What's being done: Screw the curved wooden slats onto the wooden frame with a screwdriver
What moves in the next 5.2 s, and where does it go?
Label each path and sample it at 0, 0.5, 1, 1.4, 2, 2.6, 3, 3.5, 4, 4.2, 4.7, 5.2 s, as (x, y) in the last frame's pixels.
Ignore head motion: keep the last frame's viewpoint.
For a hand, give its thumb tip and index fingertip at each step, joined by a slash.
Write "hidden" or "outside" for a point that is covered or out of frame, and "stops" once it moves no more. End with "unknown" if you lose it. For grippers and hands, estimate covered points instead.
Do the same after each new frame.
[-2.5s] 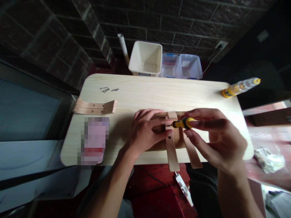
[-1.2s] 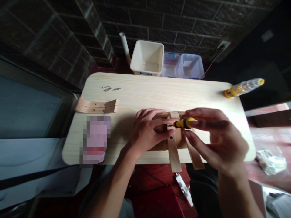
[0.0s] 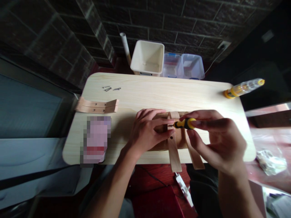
right hand: (188, 136)/(194, 127) (188, 136)/(193, 127) (187, 137)/(192, 128) (185, 136)/(188, 126) (188, 138)/(192, 129) (187, 137)/(190, 123) (188, 137)/(189, 124) (189, 136)/(190, 124) (189, 134)/(192, 123) (188, 134)/(189, 125) (189, 136)/(188, 127) (188, 134)/(189, 121)

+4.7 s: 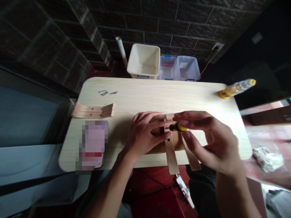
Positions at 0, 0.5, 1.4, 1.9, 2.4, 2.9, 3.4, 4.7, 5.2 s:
right hand: (184, 138)/(182, 130) (183, 136)/(182, 123) (182, 135)/(177, 120) (181, 135)/(180, 119) (184, 134)/(183, 124) (183, 136)/(185, 127) (183, 136)/(185, 127) (184, 136)/(189, 131) (182, 136)/(186, 131)

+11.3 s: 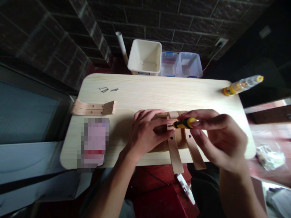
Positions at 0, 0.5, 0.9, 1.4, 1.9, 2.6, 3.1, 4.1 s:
right hand: (191, 135)/(196, 131) (191, 134)/(196, 129) (192, 135)/(197, 131) (188, 135)/(188, 134) (189, 132)/(178, 120) (191, 134)/(179, 119) (190, 136)/(182, 121) (187, 135)/(183, 123)

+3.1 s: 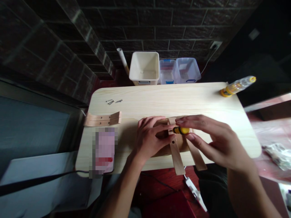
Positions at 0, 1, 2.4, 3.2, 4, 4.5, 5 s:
right hand: (187, 139)/(177, 127) (184, 139)/(179, 128) (188, 138)/(182, 130) (186, 137)/(184, 131) stops

